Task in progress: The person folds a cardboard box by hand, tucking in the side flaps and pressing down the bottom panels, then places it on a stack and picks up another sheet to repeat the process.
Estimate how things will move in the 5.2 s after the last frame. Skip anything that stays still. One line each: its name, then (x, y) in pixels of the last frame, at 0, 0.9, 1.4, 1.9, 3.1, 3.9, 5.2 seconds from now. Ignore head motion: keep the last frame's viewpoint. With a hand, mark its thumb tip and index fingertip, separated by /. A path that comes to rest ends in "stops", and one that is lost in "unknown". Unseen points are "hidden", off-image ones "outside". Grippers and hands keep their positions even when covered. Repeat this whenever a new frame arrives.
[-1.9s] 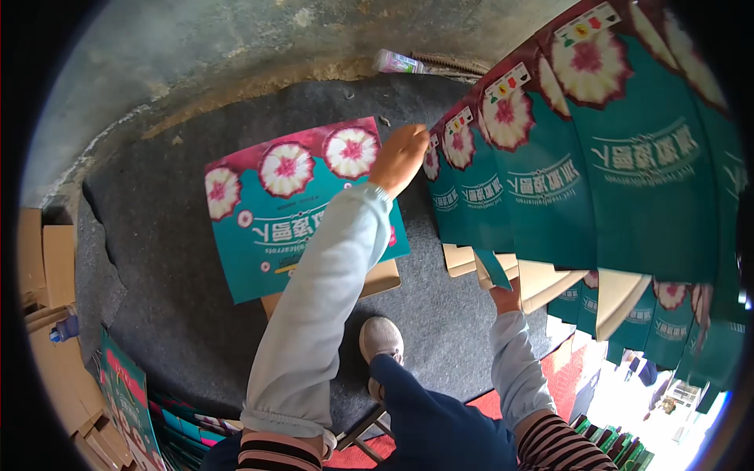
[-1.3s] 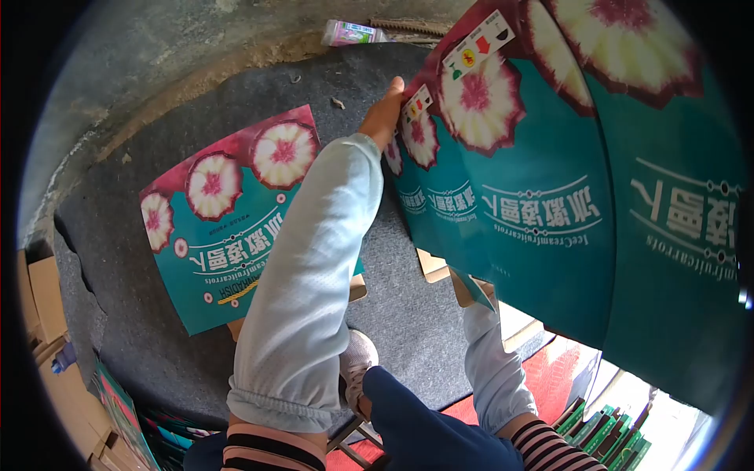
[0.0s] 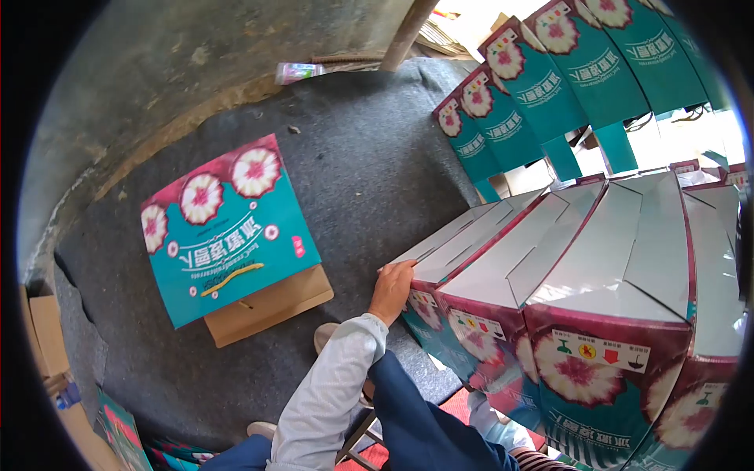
stack of teal printed boxes: (554, 330) (578, 334) (581, 302) (572, 304) (613, 263) (598, 259) (598, 259)
teal printed cardboard box: (230, 235) (230, 235) (230, 235) (230, 235) (230, 235) (230, 235) (408, 177)
left hand: (407, 276)/(414, 264) (454, 270)/(459, 261) (460, 242)/(461, 234) (493, 315)/(459, 287) (391, 330)/(377, 302) (182, 336)/(169, 334) (332, 293)/(313, 272)
right hand: (492, 370)/(480, 363) (503, 381)/(492, 374) (507, 362)/(495, 355) (501, 346)/(488, 340) (522, 287)/(515, 279) (427, 266)/(413, 263) (386, 226)/(398, 182)

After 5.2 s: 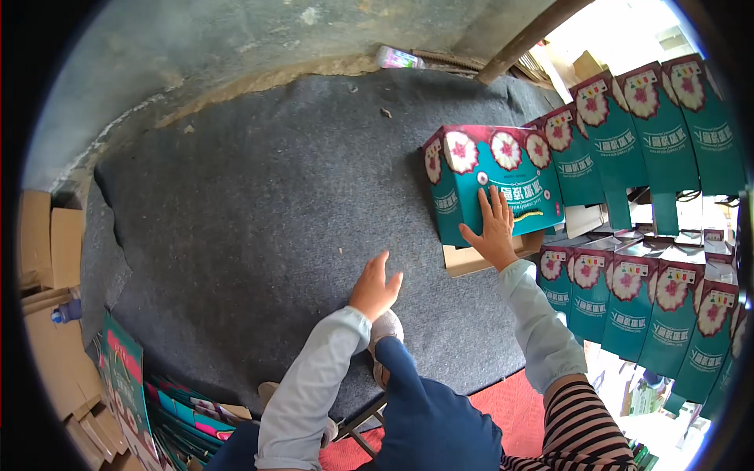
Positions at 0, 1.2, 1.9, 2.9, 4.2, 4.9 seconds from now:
teal printed cardboard box: (495, 188) (511, 246) stops
teal printed cardboard box: hidden (128, 411) (128, 411) (128, 411) hidden outside
left hand: (398, 276)/(384, 251) outside outside outside unknown

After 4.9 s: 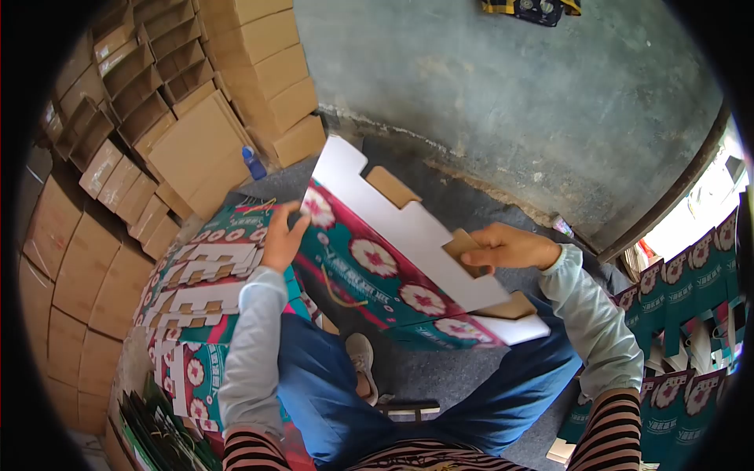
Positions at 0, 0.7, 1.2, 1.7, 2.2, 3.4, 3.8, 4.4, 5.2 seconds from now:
teal printed cardboard box: (395, 265) (418, 288) (432, 276) (418, 265) (418, 273) (404, 267) (405, 263) (400, 278) (418, 289)
left hand: (306, 220)/(298, 204) (387, 290)/(387, 274) (396, 311)/(395, 263) (399, 303)/(396, 258) (405, 294)/(397, 257) (405, 319)/(394, 293) (425, 332)/(419, 315) (391, 343)/(388, 327) (422, 342)/(410, 315)
right hand: (465, 259)/(463, 263) (455, 259)/(455, 267) (471, 231)/(470, 239) (415, 298)/(423, 283) (432, 355)/(433, 348) (416, 305)/(421, 285) (411, 184)/(419, 185) (456, 247)/(465, 240) (456, 307)/(439, 270)

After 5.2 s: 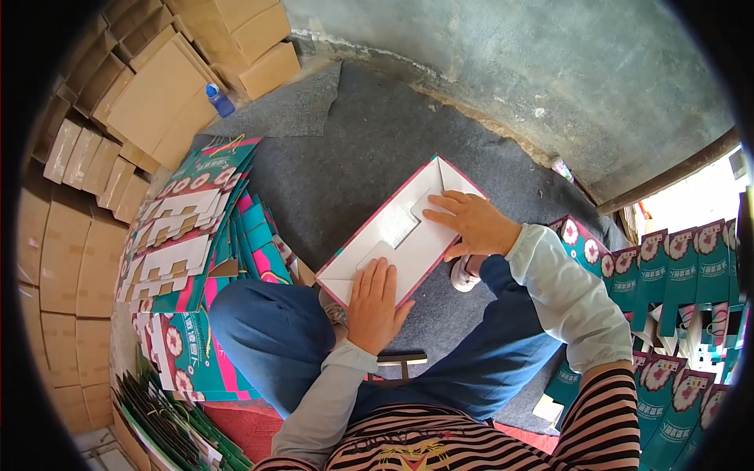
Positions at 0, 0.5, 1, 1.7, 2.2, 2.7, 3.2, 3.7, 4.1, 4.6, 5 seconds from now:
teal printed cardboard box: (403, 235) (404, 237) (401, 244) (393, 197) (412, 249) (406, 251) (407, 253) (409, 257) (408, 251) (406, 246) (413, 243)
left hand: (408, 301)/(393, 269) (409, 302)/(397, 273) (315, 268)/(346, 276) (300, 277)/(314, 266) (341, 269)/(333, 282) (345, 264)/(328, 279) (355, 261)/(333, 265) (363, 285)/(351, 269) (346, 268)/(346, 250) (329, 258)/(326, 251) (362, 251)/(348, 237)
right hand: (449, 258)/(429, 212) (449, 258)/(432, 223) (462, 157)/(455, 180) (483, 182)/(470, 193) (471, 212)/(468, 212) (458, 224)/(471, 218) (453, 221)/(448, 194) (454, 222)/(443, 202) (440, 227)/(434, 199) (432, 231)/(429, 200) (442, 237)/(434, 198)

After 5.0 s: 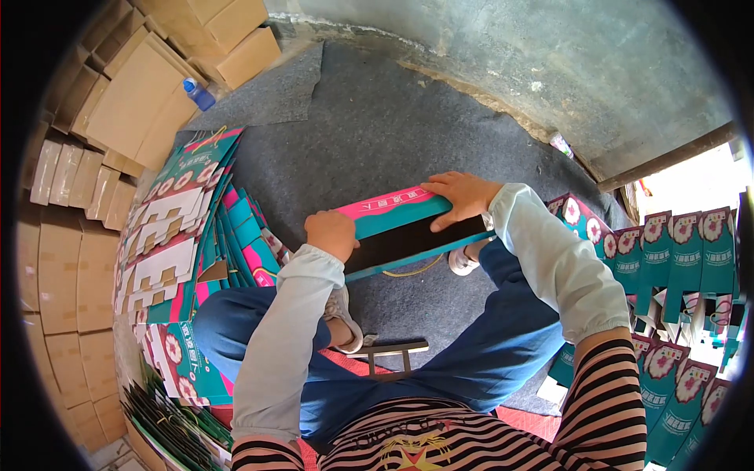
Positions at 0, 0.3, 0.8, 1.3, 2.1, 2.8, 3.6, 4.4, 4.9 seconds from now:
left hand: (353, 245)/(337, 231) (355, 253)/(342, 238) (355, 256)/(349, 246) (358, 246)/(352, 200) (361, 265)/(352, 225) (356, 259)/(341, 213) (358, 258)/(341, 214) (358, 257)/(341, 213) (343, 248)/(322, 248)
right hand: (438, 226)/(427, 182) (492, 216)/(480, 175) (456, 219)/(443, 179) (444, 218)/(428, 181) (444, 216)/(429, 184) (456, 206)/(458, 175) (473, 241)/(469, 192) (459, 229)/(467, 218) (463, 222)/(472, 214)

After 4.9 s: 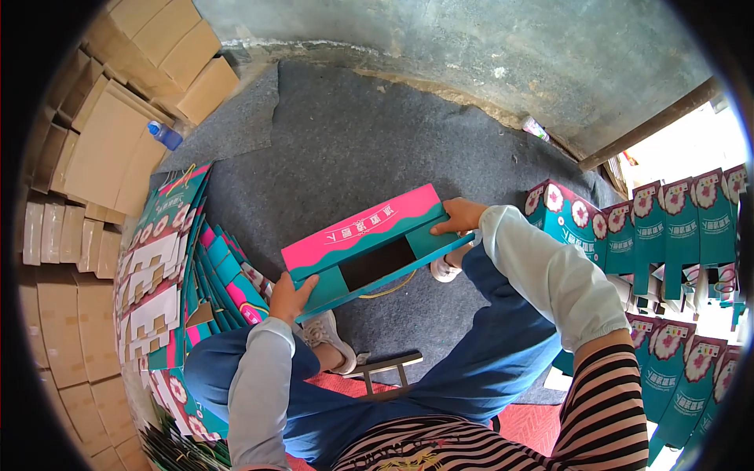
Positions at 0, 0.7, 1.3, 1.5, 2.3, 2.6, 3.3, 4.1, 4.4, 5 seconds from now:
teal printed cardboard box: (371, 253) (551, 166) (588, 232) (589, 230) (590, 214) stops
flat teal printed box sheet: (159, 226) (159, 226) (159, 226) (159, 226) (159, 226) (159, 226) (158, 229) (158, 234) (184, 240) (279, 261)
left hand: (315, 278)/(296, 279) (509, 169)/(496, 137) (560, 254)/(554, 227) (551, 250)/(549, 222) (232, 374)/(206, 355) (170, 330)/(164, 327) (179, 241)/(164, 246) (186, 244)/(184, 241) (221, 275)/(214, 262) (252, 258)/(232, 238)
right hand: (432, 235)/(442, 222) (605, 208)/(613, 199) (606, 281)/(612, 279) (610, 294)/(609, 293) (570, 230)/(581, 210) (533, 211)/(535, 185) (408, 252)/(397, 224) (364, 250)/(341, 220) (249, 256)/(213, 231) (346, 348)/(348, 322)

